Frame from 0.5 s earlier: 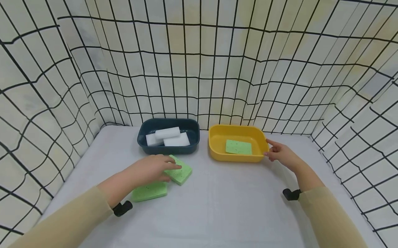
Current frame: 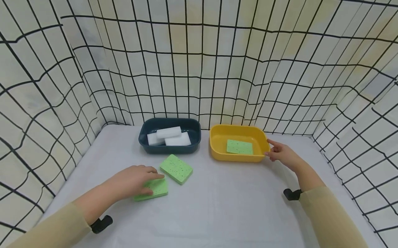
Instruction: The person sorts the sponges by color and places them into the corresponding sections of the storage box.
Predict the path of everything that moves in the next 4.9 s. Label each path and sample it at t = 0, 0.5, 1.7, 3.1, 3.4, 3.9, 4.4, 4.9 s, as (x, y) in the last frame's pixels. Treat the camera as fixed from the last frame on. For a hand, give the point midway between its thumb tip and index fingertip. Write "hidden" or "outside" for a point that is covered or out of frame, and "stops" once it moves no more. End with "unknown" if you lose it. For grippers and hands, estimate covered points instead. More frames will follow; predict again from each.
green sponge: (151, 189) (152, 188) (156, 178) (218, 139) (225, 135) (229, 139) (226, 141) (225, 141)
left hand: (151, 185) (146, 191) (147, 182) (208, 143) (216, 139) (219, 138) (217, 138) (211, 146)

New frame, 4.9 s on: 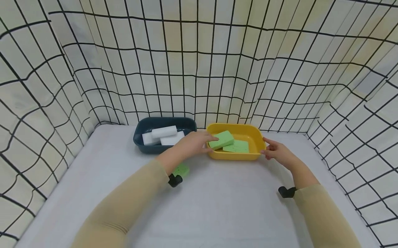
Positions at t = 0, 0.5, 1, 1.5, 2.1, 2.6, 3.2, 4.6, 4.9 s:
green sponge: (180, 171) (180, 171) (180, 171) (172, 171) (174, 170) (175, 172) (174, 174) (233, 138) (241, 140)
left hand: (208, 145) (191, 158) (167, 168) (163, 168) (165, 168) (167, 172) (165, 173) (222, 140) (230, 141)

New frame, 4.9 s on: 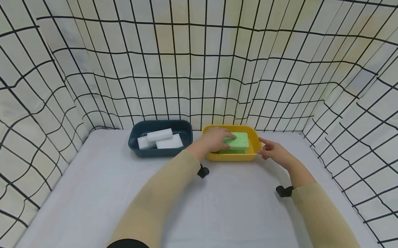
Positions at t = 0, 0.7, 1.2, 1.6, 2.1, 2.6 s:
green sponge: (236, 141) (241, 144) (240, 143) (241, 144) (241, 141) (244, 143)

